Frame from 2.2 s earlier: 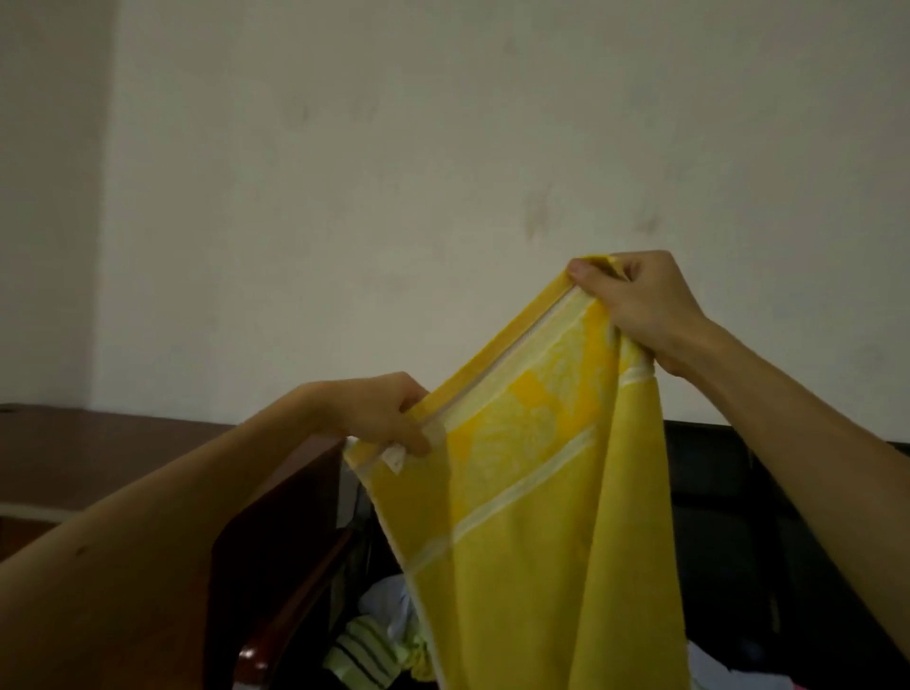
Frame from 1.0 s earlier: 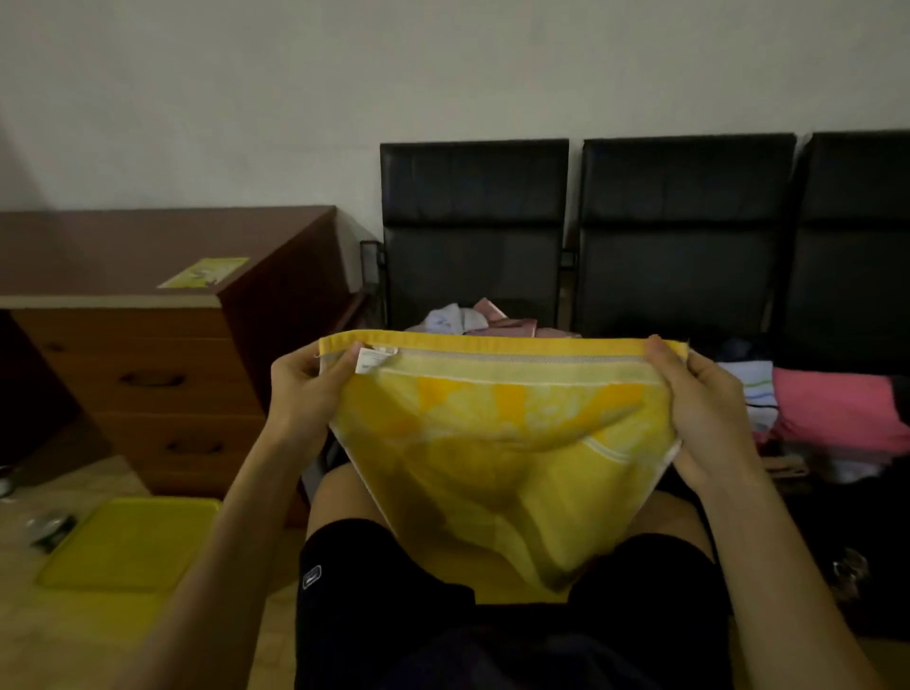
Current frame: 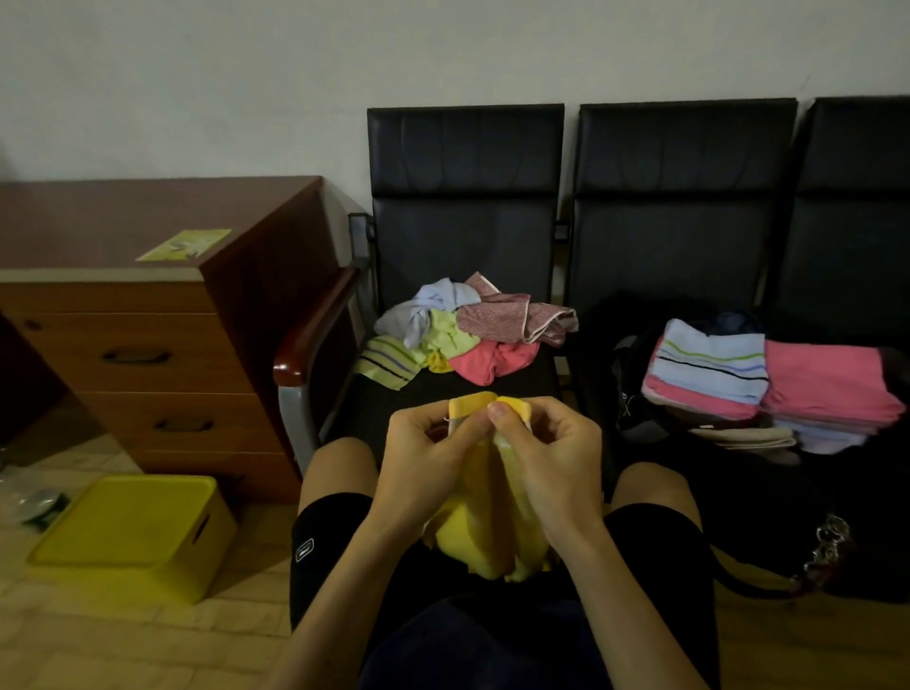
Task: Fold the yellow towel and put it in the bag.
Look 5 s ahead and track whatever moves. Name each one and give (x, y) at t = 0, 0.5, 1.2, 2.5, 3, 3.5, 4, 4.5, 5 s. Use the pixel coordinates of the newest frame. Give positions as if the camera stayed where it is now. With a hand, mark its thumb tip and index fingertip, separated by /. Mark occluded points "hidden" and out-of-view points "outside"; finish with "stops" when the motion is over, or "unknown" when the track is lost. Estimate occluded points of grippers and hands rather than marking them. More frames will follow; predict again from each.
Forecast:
yellow towel: (491, 498) (488, 495) (493, 418) (488, 404) (516, 422) (528, 404) (533, 408) (467, 412) (498, 417)
left hand: (490, 407)/(501, 406) (510, 397)/(510, 410) (459, 283)/(469, 313) (431, 238)/(447, 253) (386, 295)/(396, 307) (413, 341)/(498, 378) (484, 363)/(503, 377) (444, 290)/(473, 316) (454, 340)/(444, 299)
right hand: (495, 404)/(494, 417) (527, 379)/(468, 408) (545, 317)/(535, 313) (520, 336)/(517, 321) (517, 349)/(494, 348) (558, 282)/(526, 296) (576, 282)/(548, 294) (505, 372)/(492, 364) (523, 335)/(531, 294)

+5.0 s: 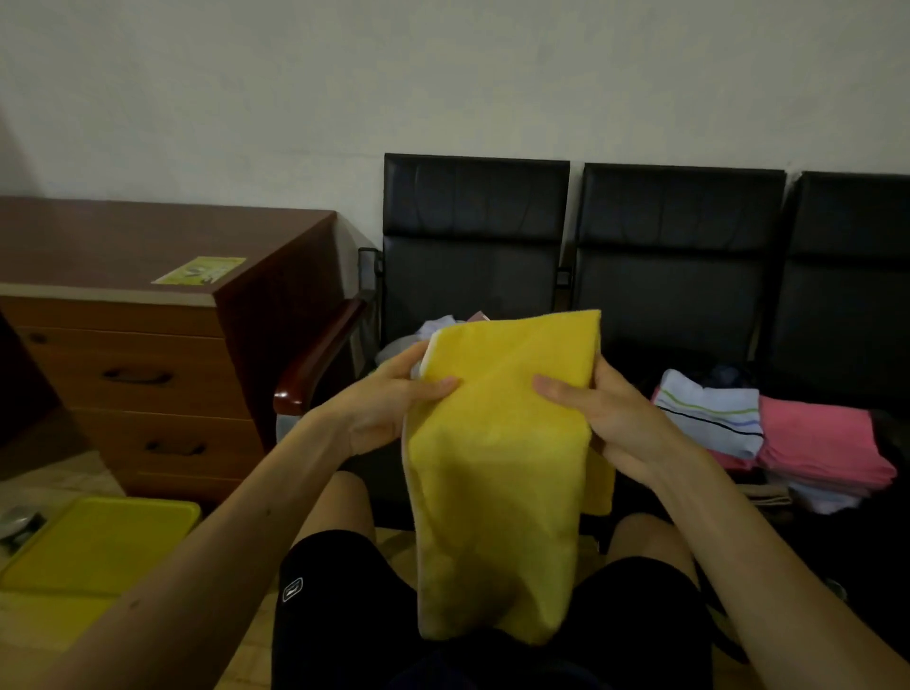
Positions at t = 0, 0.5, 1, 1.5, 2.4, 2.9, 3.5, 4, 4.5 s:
yellow towel: (502, 462) (483, 445) (492, 427) (491, 448) (462, 491) (506, 510) (510, 514) (501, 495) (474, 399)
left hand: (463, 384)/(454, 342) (431, 322)/(439, 313) (426, 334)/(422, 314) (436, 348)/(431, 340) (419, 296)/(415, 308) (387, 341)/(447, 361) (483, 450)/(498, 447) (450, 400)/(472, 426) (426, 366)/(413, 326)
right hand: (532, 385)/(539, 343) (529, 376)/(531, 318) (521, 381)/(529, 323) (547, 362)/(551, 359) (500, 489)/(484, 461) (537, 409)/(511, 400) (550, 403)/(526, 396) (565, 407)/(526, 440) (516, 384)/(525, 307)

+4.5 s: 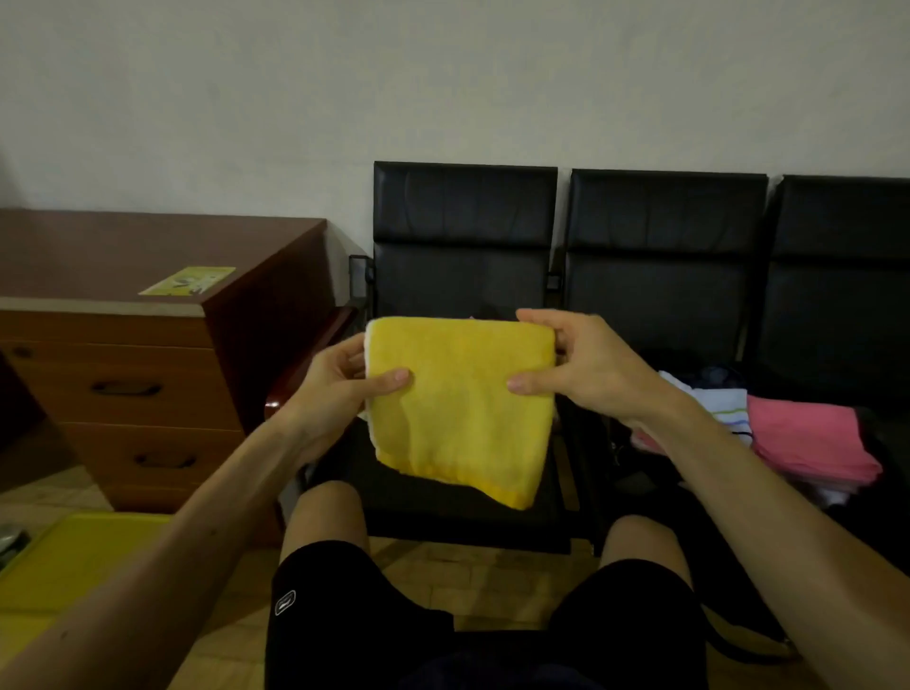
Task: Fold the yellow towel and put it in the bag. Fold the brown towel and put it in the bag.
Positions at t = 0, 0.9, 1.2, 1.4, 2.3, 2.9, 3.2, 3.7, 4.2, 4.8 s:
yellow towel: (462, 405) (489, 352) (539, 356) (527, 358) (795, 413) (807, 442) (799, 431) stops
reddish-brown towel with leaf pattern: (499, 359) (499, 359) (499, 359) (499, 359) (499, 359) (499, 359) (499, 359) (499, 359) (496, 358) (503, 332)
left hand: (416, 374)/(403, 333) (452, 314)/(449, 279) (519, 320)/(501, 248) (520, 340)/(489, 263) (787, 408)/(733, 360) (775, 423)/(754, 402) (671, 378)/(671, 377) (465, 388)/(461, 391) (482, 381)/(485, 378) (482, 296)/(489, 298)
right hand: (506, 389)/(513, 313) (548, 324)/(549, 305) (590, 339)/(565, 341) (563, 379)/(552, 370) (838, 404)/(846, 404) (845, 435)/(874, 438) (712, 396)/(717, 395) (492, 394)/(494, 393) (499, 386)/(502, 384) (504, 303)/(502, 308)

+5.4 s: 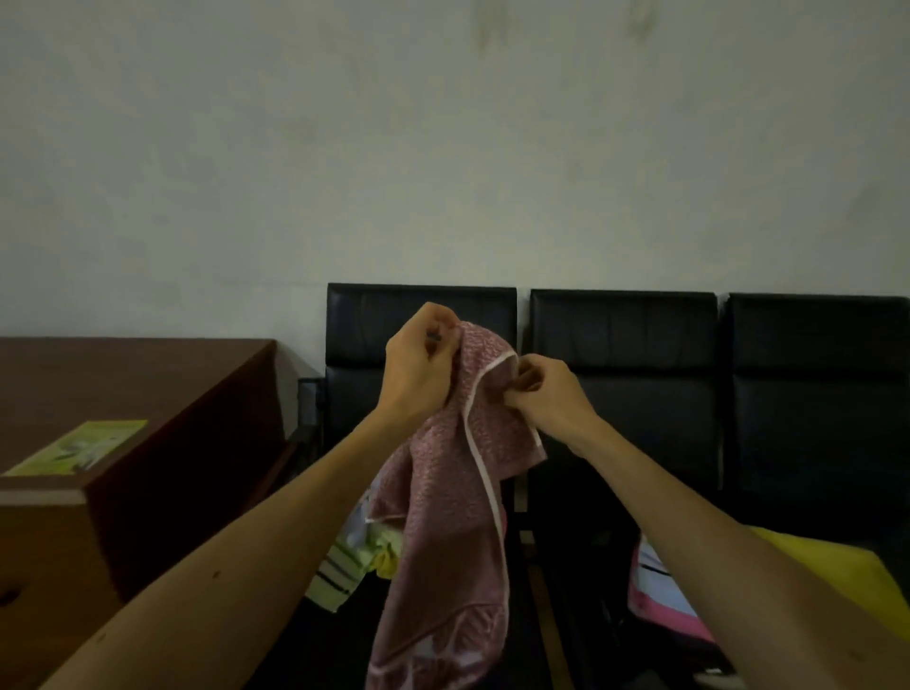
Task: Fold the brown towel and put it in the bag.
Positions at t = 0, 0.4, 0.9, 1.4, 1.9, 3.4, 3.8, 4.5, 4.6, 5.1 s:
reddish-brown towel with leaf pattern: (452, 498) (442, 536) (469, 601) (426, 545) (432, 553) outside outside outside outside outside
left hand: (451, 328)/(458, 328) (408, 324)/(412, 332) (490, 299)/(458, 341) (449, 324)/(445, 344) (427, 308)/(424, 315) (228, 569)/(271, 578) outside outside outside outside
right hand: (497, 397)/(500, 379) (508, 437)/(507, 446) (482, 250)/(495, 316) (496, 208)/(546, 237) (493, 216)/(497, 264) (609, 559)/(632, 633) outside outside outside outside

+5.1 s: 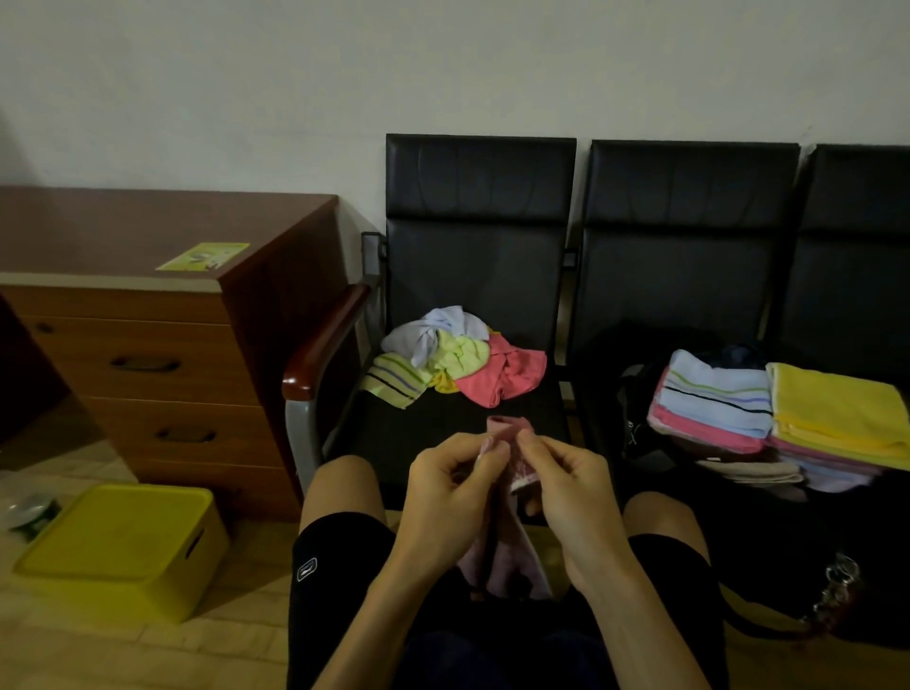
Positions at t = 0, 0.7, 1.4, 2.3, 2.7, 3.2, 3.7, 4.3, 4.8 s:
reddish-brown towel with leaf pattern: (509, 519) (483, 496) (506, 434) (528, 430) (475, 442) (524, 432) (538, 423) (491, 453) (520, 437)
left hand: (500, 444)/(523, 441) (465, 401)/(489, 407) (443, 305)/(466, 305) (473, 292)/(489, 308) (430, 292)/(448, 294) (409, 324)/(461, 341) (484, 398)/(514, 411) (460, 322)/(474, 334) (478, 371)/(481, 354)
right hand: (521, 431)/(494, 430) (526, 430)/(527, 426) (554, 326)/(566, 289) (586, 315)/(577, 308) (526, 446)/(510, 442) (568, 297)/(530, 302) (606, 268)/(576, 272) (561, 358)/(529, 356) (551, 335)/(591, 275)

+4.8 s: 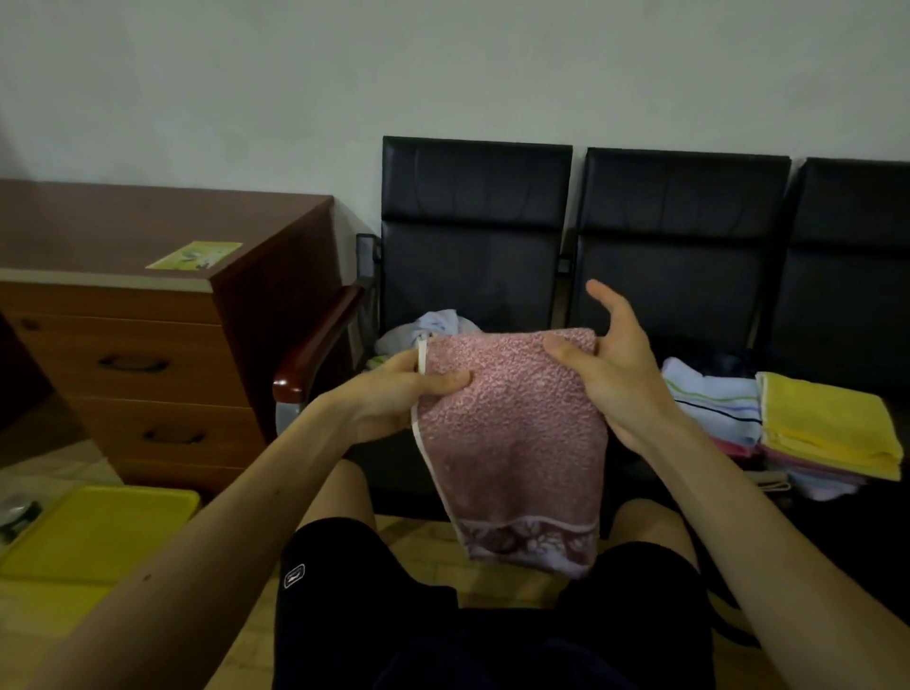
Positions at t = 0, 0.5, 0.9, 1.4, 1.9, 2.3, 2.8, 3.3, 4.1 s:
reddish-brown towel with leaf pattern: (512, 444) (481, 422) (485, 413) (493, 432) (486, 428) (481, 429) (475, 439) (503, 480) (496, 431)
left hand: (472, 378)/(474, 360) (432, 308)/(439, 288) (449, 341)/(451, 299) (444, 339)/(441, 328) (444, 338)/(435, 340) (457, 326)/(449, 335) (405, 277)/(406, 276) (409, 315)/(452, 337) (425, 368)/(448, 362)
right hand: (544, 342)/(586, 283) (521, 369)/(528, 292) (542, 352)/(541, 314) (546, 346)/(544, 324) (549, 345)/(561, 346) (568, 344)/(562, 354) (523, 417)/(507, 403) (545, 367)/(525, 347) (539, 384)/(540, 349)

